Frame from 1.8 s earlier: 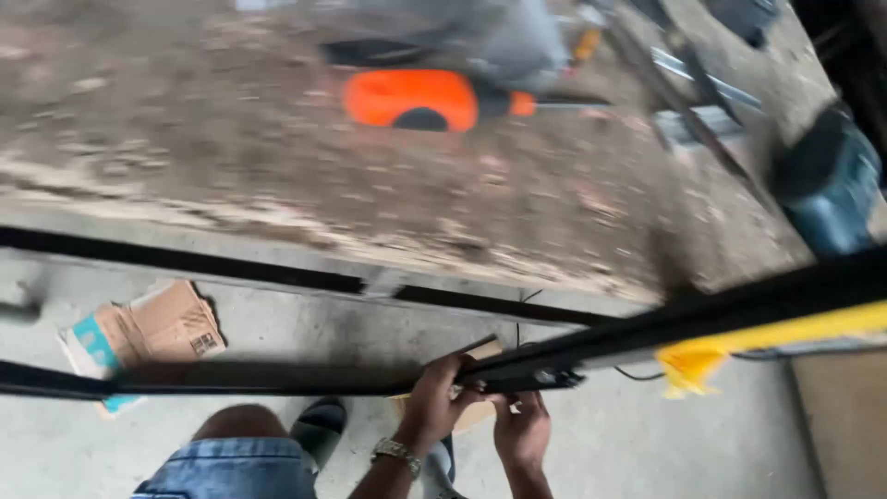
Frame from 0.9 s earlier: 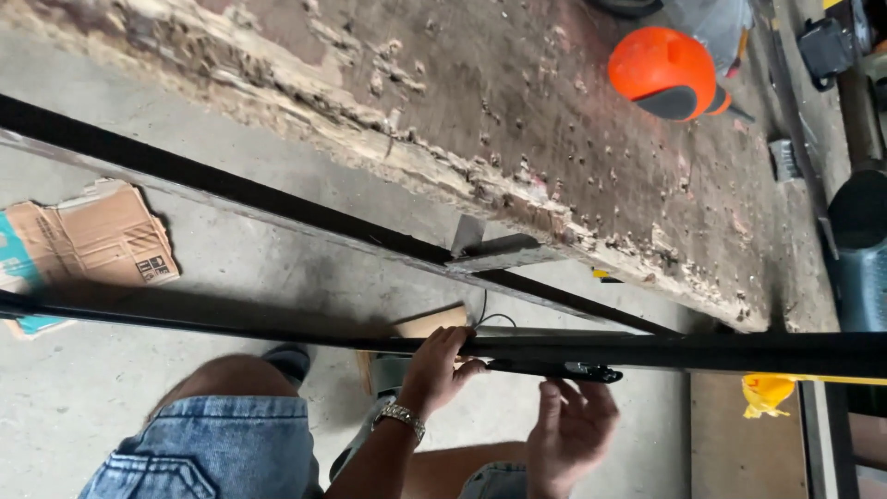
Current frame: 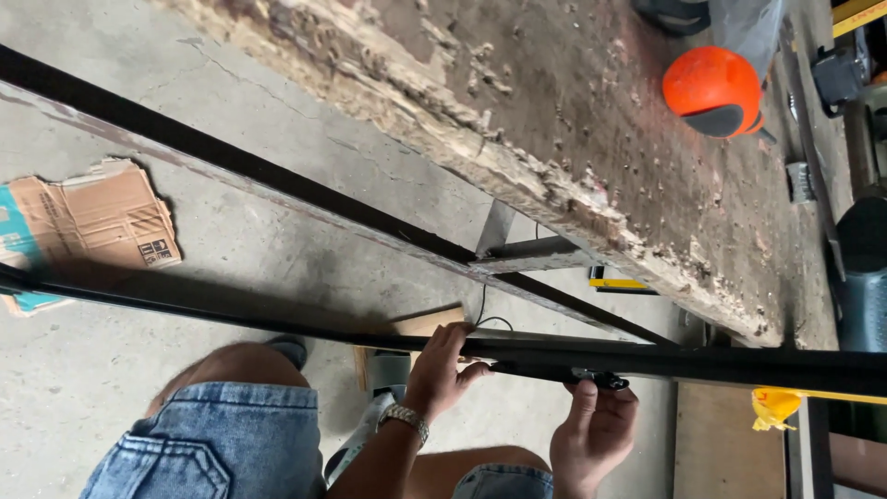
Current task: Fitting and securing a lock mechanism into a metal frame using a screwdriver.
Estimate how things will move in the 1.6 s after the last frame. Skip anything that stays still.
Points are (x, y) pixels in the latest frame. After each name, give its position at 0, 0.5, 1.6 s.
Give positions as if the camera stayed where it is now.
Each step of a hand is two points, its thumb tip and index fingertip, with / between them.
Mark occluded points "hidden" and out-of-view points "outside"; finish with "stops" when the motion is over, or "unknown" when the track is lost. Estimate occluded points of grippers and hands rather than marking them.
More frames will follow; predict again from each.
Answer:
black lock mechanism: (557, 374) (554, 370) (525, 368)
left hand: (486, 367)/(474, 330) (494, 372)/(488, 365) (480, 379)/(481, 380)
right hand: (590, 386)/(602, 390) (584, 385)/(601, 388) (539, 390)/(574, 385)

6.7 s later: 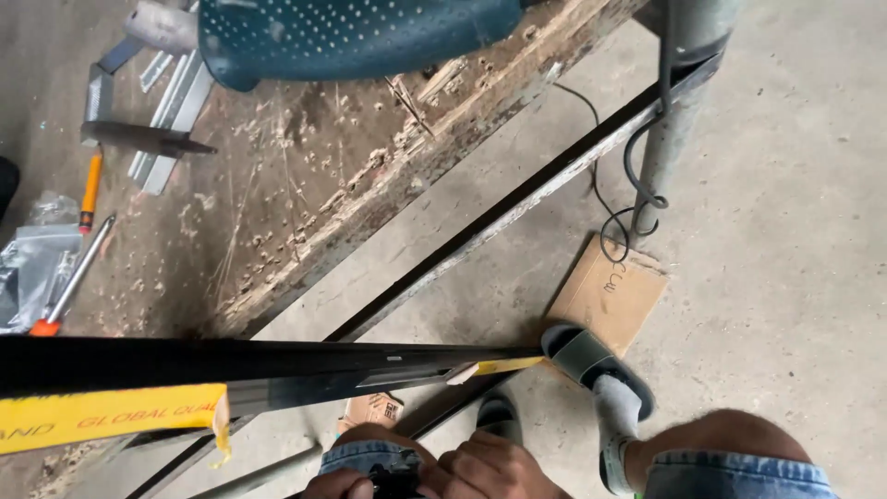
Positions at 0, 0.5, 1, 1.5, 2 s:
black lock mechanism: (398, 477) outside (424, 438) (433, 420) (418, 424)
left hand: (363, 483)/(370, 478) outside/(403, 471) (368, 460)/(379, 431) (399, 462)/(389, 454) (374, 448)/(363, 444)
right hand: (422, 486)/(425, 472) outside (450, 439)/(472, 403) (453, 415)/(479, 366) (436, 423)/(453, 397)

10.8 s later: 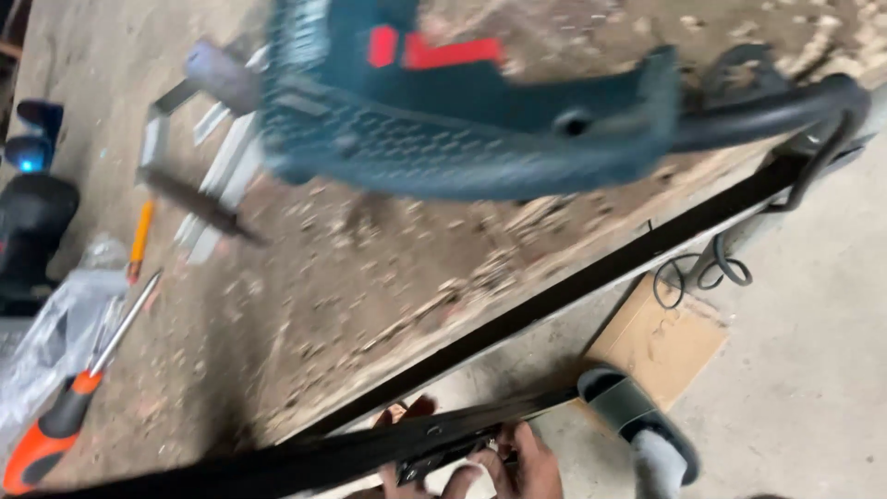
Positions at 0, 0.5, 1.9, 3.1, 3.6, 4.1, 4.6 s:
black lock mechanism: (449, 455) (465, 425) (488, 402) (433, 428) (427, 424) (380, 460) (392, 458)
left hand: (478, 456)/(397, 412) (462, 456)/(450, 412) (460, 427)/(434, 395) (480, 434)/(480, 428) (460, 439)/(464, 433) (384, 487)/(364, 450) (385, 482)/(385, 432)
right hand: (479, 444)/(499, 447) (485, 439)/(508, 426) (493, 424)/(499, 418) (372, 466)/(376, 457) (394, 440)/(398, 436) (394, 457)/(391, 448) (392, 466)/(403, 416)

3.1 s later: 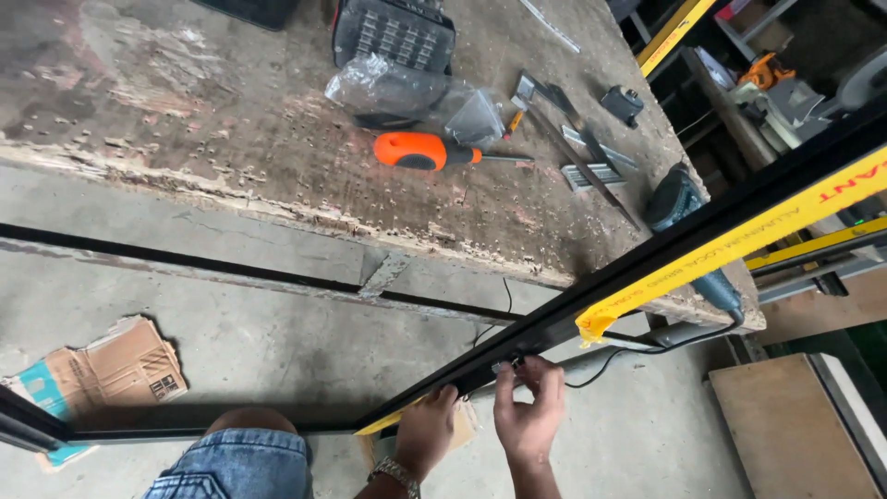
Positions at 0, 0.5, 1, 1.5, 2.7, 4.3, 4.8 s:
black lock mechanism: (485, 376) (485, 370) (485, 371) (491, 375) (503, 367) (484, 386) (521, 389)
left hand: (447, 406)/(452, 402) (457, 399)/(453, 398) (488, 389)/(457, 358) (493, 386)/(475, 357) (504, 377)/(489, 351) unknown
right hand: (510, 368)/(523, 364) (517, 363)/(521, 362) (511, 373)/(519, 366) (509, 378)/(543, 351) (521, 371)/(522, 340) (495, 389)/(493, 368) (527, 392)/(513, 358)

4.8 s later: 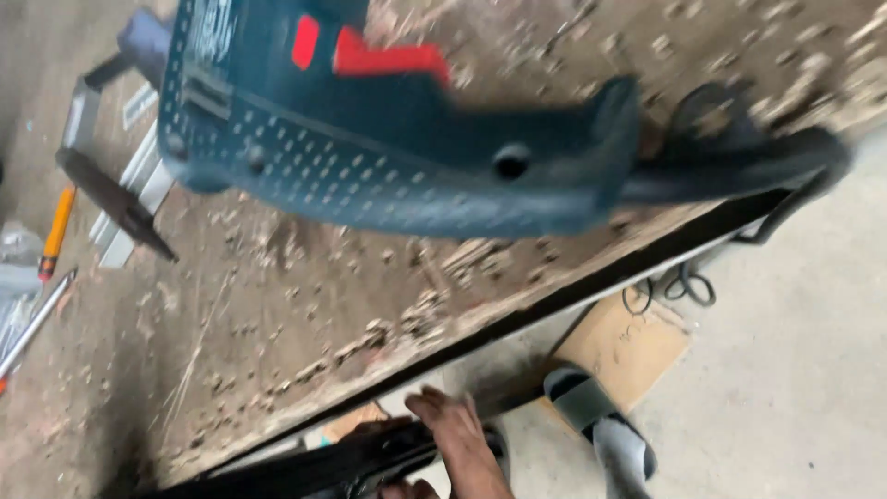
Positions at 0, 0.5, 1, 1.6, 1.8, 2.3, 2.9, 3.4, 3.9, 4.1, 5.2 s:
black lock mechanism: (398, 469) (361, 453) (354, 463) (360, 447) (361, 455) (350, 460) (367, 454) (370, 450) (414, 428) (405, 433) (462, 413)
right hand: (390, 483)/(406, 401) (333, 497)/(361, 415) (372, 467)/(391, 403) (403, 428)/(391, 383) (412, 419)/(394, 388) (359, 464)/(359, 394) (329, 495)/(328, 489) (364, 459)/(381, 451) (361, 451)/(375, 446) (359, 453)/(370, 451) (472, 443)/(478, 429)

